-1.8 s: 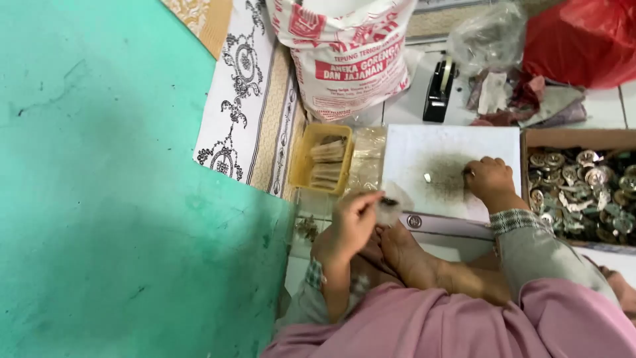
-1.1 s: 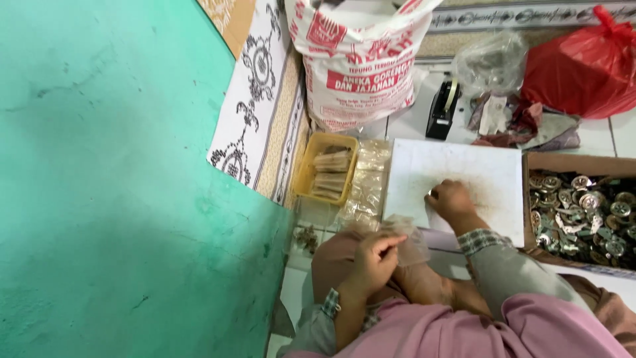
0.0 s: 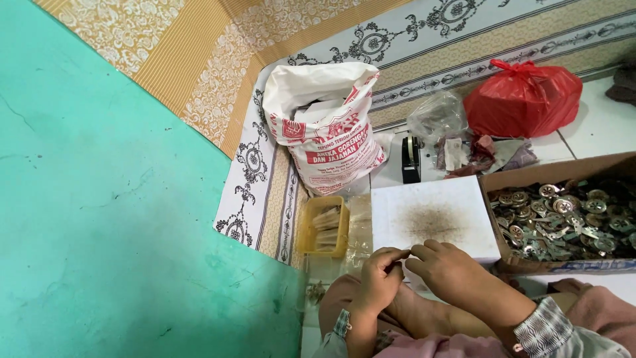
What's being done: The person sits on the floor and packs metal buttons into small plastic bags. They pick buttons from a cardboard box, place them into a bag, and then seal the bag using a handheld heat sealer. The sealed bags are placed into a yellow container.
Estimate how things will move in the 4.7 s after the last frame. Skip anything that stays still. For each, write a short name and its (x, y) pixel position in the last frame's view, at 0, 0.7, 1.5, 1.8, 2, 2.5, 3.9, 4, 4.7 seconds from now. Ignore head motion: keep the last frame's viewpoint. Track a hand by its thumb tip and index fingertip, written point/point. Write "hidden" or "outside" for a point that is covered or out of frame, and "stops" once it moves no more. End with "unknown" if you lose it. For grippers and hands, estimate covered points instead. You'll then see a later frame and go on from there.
small clear plastic bag: (409, 272) (440, 275) (430, 210) (427, 220) (427, 220) (432, 222) (427, 226) stops
left hand: (400, 263)/(412, 252) (445, 277)/(443, 273) (426, 231)/(430, 230) (426, 263)/(429, 259) (429, 263)/(420, 253) (432, 274)/(433, 256) (424, 263)/(422, 259) (425, 262)/(423, 259) (430, 260)/(432, 252)
right hand: (426, 270)/(415, 271) (471, 268)/(483, 274) (453, 228)/(452, 233) (447, 270)/(444, 265) (448, 270)/(449, 254) (452, 267)/(451, 261) (450, 258)/(451, 254) (450, 254)/(451, 252) (452, 248)/(455, 247)

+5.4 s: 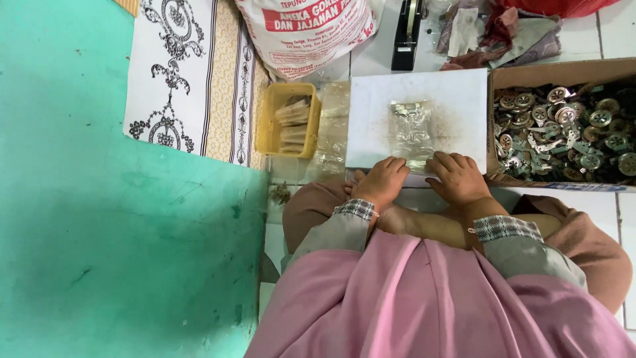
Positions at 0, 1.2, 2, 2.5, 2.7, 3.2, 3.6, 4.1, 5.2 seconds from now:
small clear plastic bag: (412, 134) (414, 142) (418, 159) (420, 153) (422, 153) (423, 154) (422, 155) (424, 153) (416, 142)
left hand: (409, 174)/(404, 170) (406, 173)/(405, 170) (406, 178)/(406, 173) (410, 177)/(412, 158) (411, 182)/(413, 155) (410, 185)/(409, 155) (408, 184)/(411, 154) (406, 185)/(414, 156) (410, 173)/(416, 151)
right hand: (430, 179)/(430, 162) (433, 163)/(438, 152) (430, 175)/(425, 170) (428, 165)/(435, 156) (428, 163)/(435, 157) (429, 158)/(437, 156) (431, 159)/(429, 148) (438, 162)/(435, 151) (419, 47)/(419, 50)

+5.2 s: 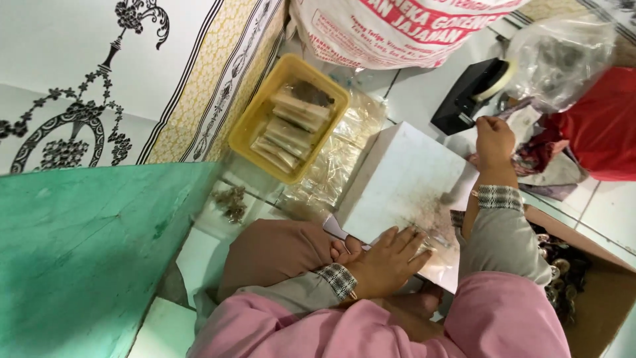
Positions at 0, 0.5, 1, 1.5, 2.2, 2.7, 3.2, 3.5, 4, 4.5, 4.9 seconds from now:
small clear plastic bag: (435, 242) (433, 244) (432, 245) (428, 245) (433, 255) (429, 263) (427, 262) (429, 260) (433, 260) (441, 259) (444, 257)
strip of clear tape: hidden hidden (468, 122) (465, 130) (448, 204) (433, 269) (432, 260) (430, 261) hidden hidden hidden
left hand: (411, 271)/(429, 251) (412, 272)/(429, 252) (416, 272)/(431, 252) (418, 266)/(431, 253) (416, 264)/(432, 253) (412, 265)/(427, 261) (413, 272)/(425, 266) (413, 270)/(423, 264) (420, 275)/(434, 271) (435, 255)/(442, 252) (441, 255)/(444, 252)
right hand: (481, 120)/(478, 121) (488, 113)/(489, 119) (470, 131)/(490, 126) (455, 136)/(471, 131) (496, 183)/(512, 189) (447, 279)/(459, 279) (448, 266)/(462, 268) (448, 268)/(462, 268) (448, 268)/(459, 272) (436, 266)/(454, 267) (435, 265)/(451, 265)

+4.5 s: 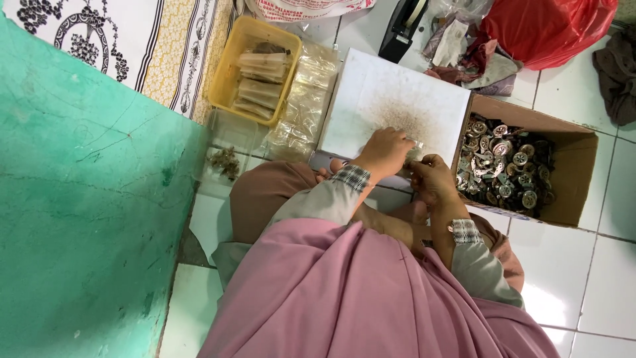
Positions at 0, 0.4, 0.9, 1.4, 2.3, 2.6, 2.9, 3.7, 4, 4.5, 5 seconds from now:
small clear plastic bag: (411, 154) (415, 155) (415, 155) (414, 153) (409, 157) (408, 156) (406, 162) (375, 171) (365, 161) (288, 89) (249, 93)
left hand: (403, 148)/(409, 146) (412, 153)/(414, 152) (411, 147)/(407, 151) (409, 147)/(404, 148) (401, 164)/(405, 155) (393, 164)/(406, 151) (387, 171)/(404, 153) (365, 153)/(361, 167) (355, 147)/(347, 157) (284, 117)/(285, 110) (255, 113)/(244, 108)
right hand: (410, 164)/(425, 160) (409, 164)/(424, 161) (408, 163)/(425, 161) (407, 159)/(420, 160) (406, 158)/(415, 162) (404, 172)/(410, 160) (405, 177)/(407, 165) (394, 158)/(394, 153) (386, 148)/(387, 149) (303, 80)/(310, 71) (263, 86)/(256, 77)

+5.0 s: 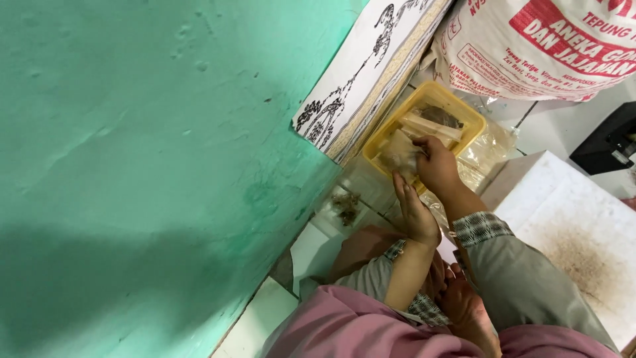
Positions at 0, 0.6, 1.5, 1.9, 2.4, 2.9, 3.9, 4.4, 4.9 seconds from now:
dusty pink rag: (629, 203) (629, 203) (629, 203) (629, 203) (629, 203) (629, 203) (502, 319) outside outside
left hand: (406, 186)/(393, 172) (403, 174)/(398, 159) (486, 280)/(476, 278) (502, 335)/(505, 329) (526, 349)/(529, 338) (543, 337)/(550, 333) (503, 336)/(514, 336) outside outside
right hand: (418, 153)/(414, 142) (413, 167)/(420, 162) (502, 332)/(489, 315) (467, 351)/(468, 327) outside outside outside outside outside

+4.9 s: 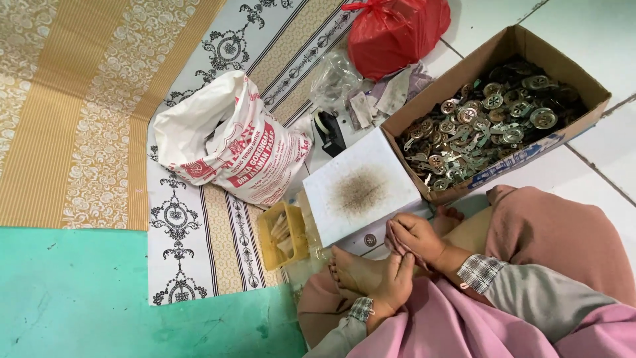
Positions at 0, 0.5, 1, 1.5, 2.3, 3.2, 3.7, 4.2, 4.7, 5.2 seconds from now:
dusty pink rag: (396, 242) (363, 236) (379, 239) (381, 235) (379, 247) (373, 104) stops
left hand: (407, 253)/(413, 242) (372, 238)/(369, 232) (379, 236)/(384, 235) (381, 237)/(389, 233) (371, 236)/(374, 238) (380, 185)/(380, 169) (407, 248)/(407, 234) (407, 245)/(408, 238) (406, 243)/(407, 235) (395, 236)/(393, 222)
right hand: (390, 222)/(397, 239) (374, 254)/(368, 227) (382, 239)/(369, 217) (378, 226)/(367, 218) (378, 238)/(367, 235) (375, 132)/(374, 122) (409, 222)/(406, 215) (427, 194)/(431, 192) (422, 188)/(424, 190) (434, 164)/(431, 161)

